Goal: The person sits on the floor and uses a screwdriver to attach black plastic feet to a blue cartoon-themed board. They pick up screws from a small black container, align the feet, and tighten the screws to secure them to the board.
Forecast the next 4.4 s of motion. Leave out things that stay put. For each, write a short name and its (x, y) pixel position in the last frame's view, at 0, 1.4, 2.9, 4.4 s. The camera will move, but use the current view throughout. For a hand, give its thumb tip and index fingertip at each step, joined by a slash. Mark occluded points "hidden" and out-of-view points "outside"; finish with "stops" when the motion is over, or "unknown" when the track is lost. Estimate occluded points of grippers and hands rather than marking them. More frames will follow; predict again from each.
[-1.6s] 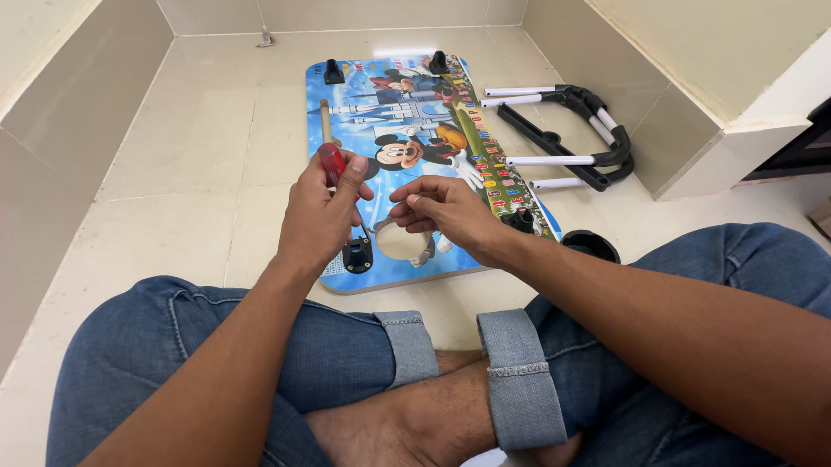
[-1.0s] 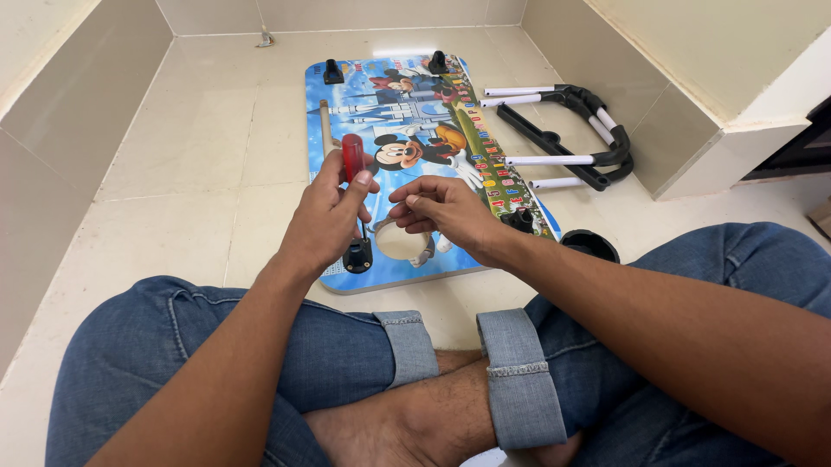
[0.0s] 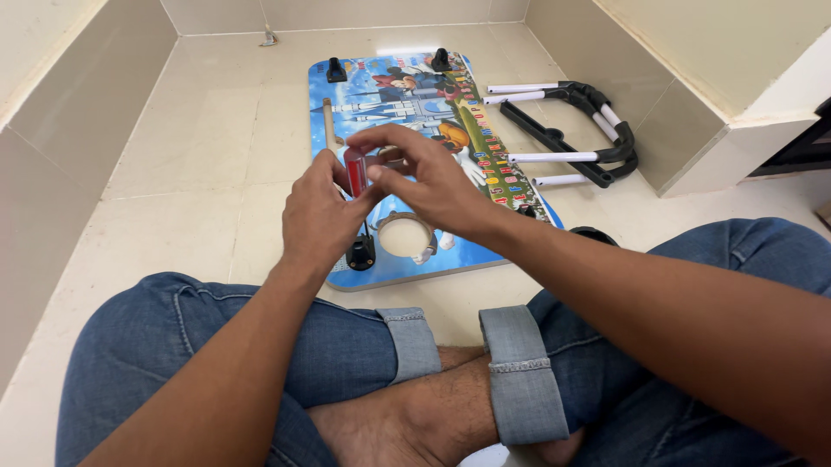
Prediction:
red-handled screwdriver: (357, 182) (381, 187) stops
left hand: (393, 183)/(346, 189) (381, 198)/(382, 185) stops
right hand: (372, 173)/(355, 144) (393, 160)/(375, 138) stops

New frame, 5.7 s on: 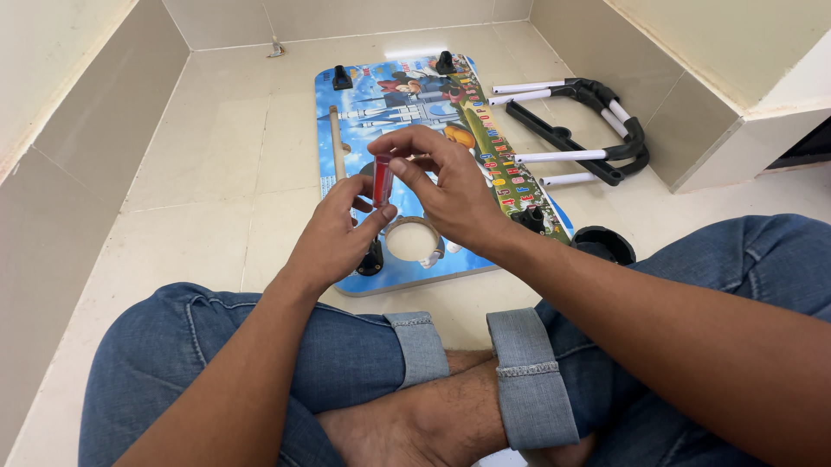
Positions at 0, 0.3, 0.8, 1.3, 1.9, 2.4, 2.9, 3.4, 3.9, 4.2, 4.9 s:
red-handled screwdriver: (380, 193) (381, 195) (382, 193) (379, 200) (380, 200) (378, 200) (378, 200) (381, 200) (379, 204) (382, 178) (319, 168)
left hand: (393, 210)/(382, 195) (391, 211)/(378, 201) (390, 209)/(382, 193) (396, 225)/(366, 204) (380, 252)/(367, 241) (386, 256)/(367, 242) (387, 256)/(368, 241) (383, 252)/(368, 240) (377, 247)/(368, 243) (382, 232)/(371, 230) (397, 216)/(394, 220)
right hand: (391, 166)/(376, 150) (387, 170)/(371, 154) (393, 166)/(372, 153) (379, 182)/(375, 158) (379, 171)/(366, 156) (380, 180)/(366, 163) (383, 172)/(370, 159) (385, 170)/(372, 158) (379, 181)/(367, 163) (389, 167)/(375, 126) (402, 225)/(401, 222)

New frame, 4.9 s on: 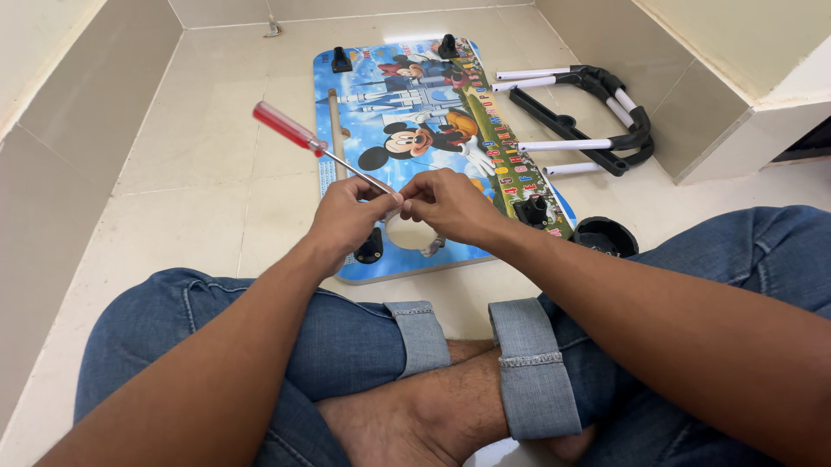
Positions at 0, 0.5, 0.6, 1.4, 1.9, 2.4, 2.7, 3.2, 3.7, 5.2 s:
red-handled screwdriver: (318, 148) (306, 159) (305, 157) (309, 157) (311, 156) (311, 154) (308, 153) (349, 153) (413, 186) (377, 192)
small round black container: (604, 237) (604, 237) (604, 237) (604, 237) (601, 245) (614, 238) (613, 217) (613, 208) stops
left hand: (398, 200)/(395, 204) (396, 196)/(393, 200) (394, 194)/(389, 197) (396, 201)/(390, 206) (397, 200)/(391, 207) (397, 200)/(393, 205) (396, 198)/(391, 201) (392, 221)/(386, 216) (400, 263)/(394, 255) (362, 185)/(374, 157)
right hand: (403, 209)/(402, 206) (419, 213)/(426, 215) (449, 221)/(456, 216) (594, 225)/(596, 231) (572, 232)/(615, 214) (589, 235)/(613, 220) (602, 224)/(588, 192) (540, 171)/(534, 163) (415, 199)/(408, 185) (382, 210)/(379, 188)

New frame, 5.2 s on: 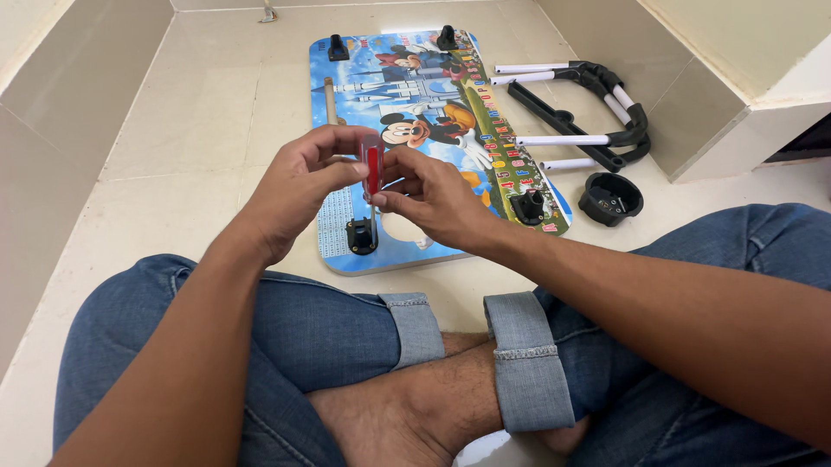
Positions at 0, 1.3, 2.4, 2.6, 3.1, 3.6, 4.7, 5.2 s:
left hand: (357, 171)/(369, 143) (382, 164)/(379, 147) (406, 176)/(376, 158) (417, 188)/(406, 173) (388, 196)/(386, 189) (405, 190)/(387, 171) (412, 195)/(373, 188) (394, 189)/(388, 171)
right hand: (377, 198)/(374, 175) (397, 162)/(375, 124) (385, 176)/(375, 152) (382, 177)/(390, 159) (382, 170)/(388, 154) (386, 167)/(392, 152) (390, 160)/(378, 141) (395, 153)/(380, 128)

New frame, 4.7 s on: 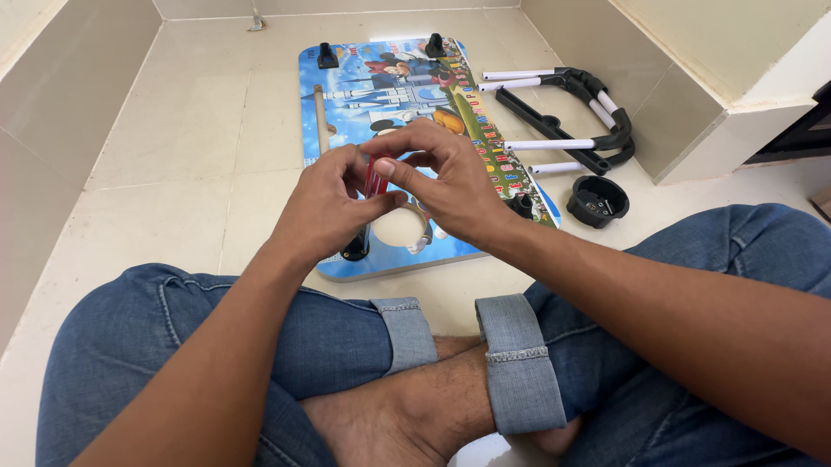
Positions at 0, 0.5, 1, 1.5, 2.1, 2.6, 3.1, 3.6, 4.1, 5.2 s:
left hand: (403, 201)/(364, 195) (385, 196)/(379, 178) (402, 201)/(387, 182) (383, 201)/(370, 177) (401, 198)/(381, 188) (385, 204)/(378, 178) (408, 212)/(401, 167) (395, 203)/(381, 171) (400, 200)/(386, 185) (388, 197)/(386, 186)
right hand: (380, 167)/(368, 148) (385, 160)/(369, 135) (376, 169)/(383, 149) (384, 169)/(364, 144) (376, 169)/(360, 151) (384, 166)/(367, 154) (371, 179)/(371, 167) (385, 161)/(373, 138) (385, 153)/(380, 142) (390, 153)/(375, 135)

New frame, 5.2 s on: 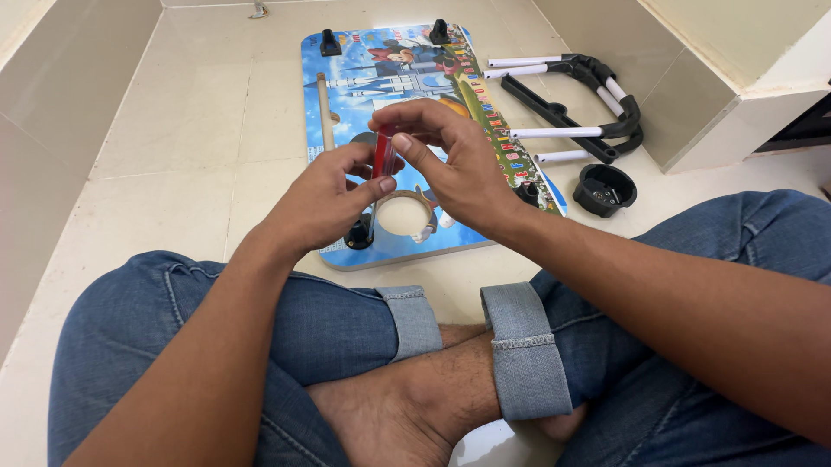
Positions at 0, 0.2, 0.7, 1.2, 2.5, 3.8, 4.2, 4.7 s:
left hand: (393, 185)/(391, 174) (410, 191)/(376, 172) (394, 197)/(388, 184) (407, 197)/(387, 182) (396, 205)/(370, 184) (390, 165)/(391, 143) (407, 175)/(400, 156) (398, 177)/(379, 156)
right hand: (396, 140)/(381, 121) (389, 151)/(379, 129) (400, 137)/(383, 117) (391, 144)/(381, 127) (391, 149)/(386, 133) (400, 135)/(385, 121) (386, 154)/(374, 136) (396, 150)/(379, 142)

